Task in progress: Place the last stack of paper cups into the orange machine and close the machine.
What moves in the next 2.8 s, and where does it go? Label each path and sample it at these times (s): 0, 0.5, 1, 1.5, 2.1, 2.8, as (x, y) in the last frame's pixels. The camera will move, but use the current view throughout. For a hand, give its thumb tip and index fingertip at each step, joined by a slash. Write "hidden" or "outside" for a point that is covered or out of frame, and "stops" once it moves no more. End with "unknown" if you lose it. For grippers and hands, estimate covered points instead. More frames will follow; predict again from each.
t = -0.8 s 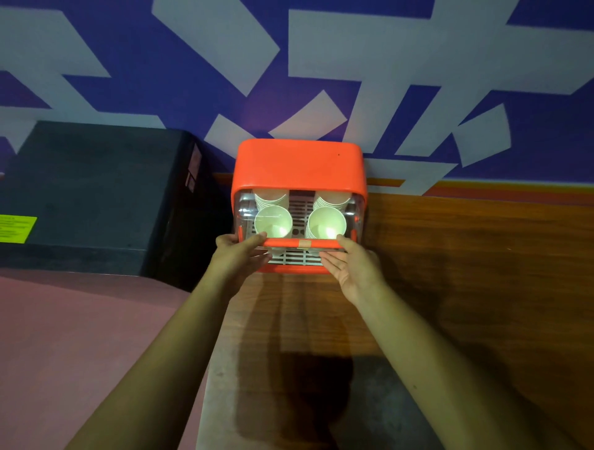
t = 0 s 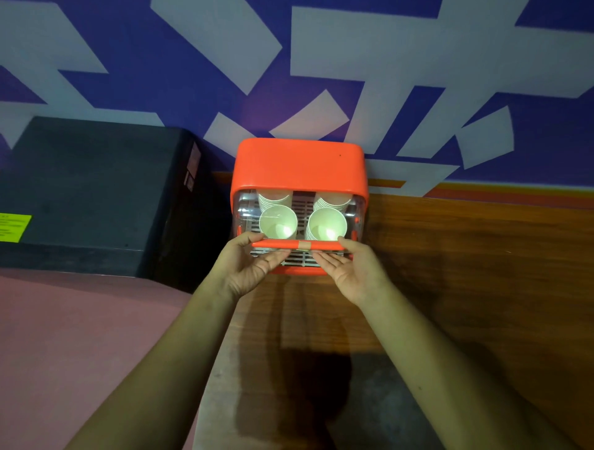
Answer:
clear machine lid with orange handle: (299, 222) (299, 223) (299, 225) (299, 226) (298, 233) (299, 236)
left hand: (270, 239)/(278, 234) (269, 243)/(271, 236) (267, 245)/(271, 235) (267, 245)/(274, 237) (267, 263)/(245, 246) (260, 271)/(238, 254)
right hand: (332, 241)/(332, 239) (333, 244)/(330, 242) (332, 248)/(334, 241) (333, 247)/(334, 242) (333, 259)/(345, 256) (347, 268)/(366, 253)

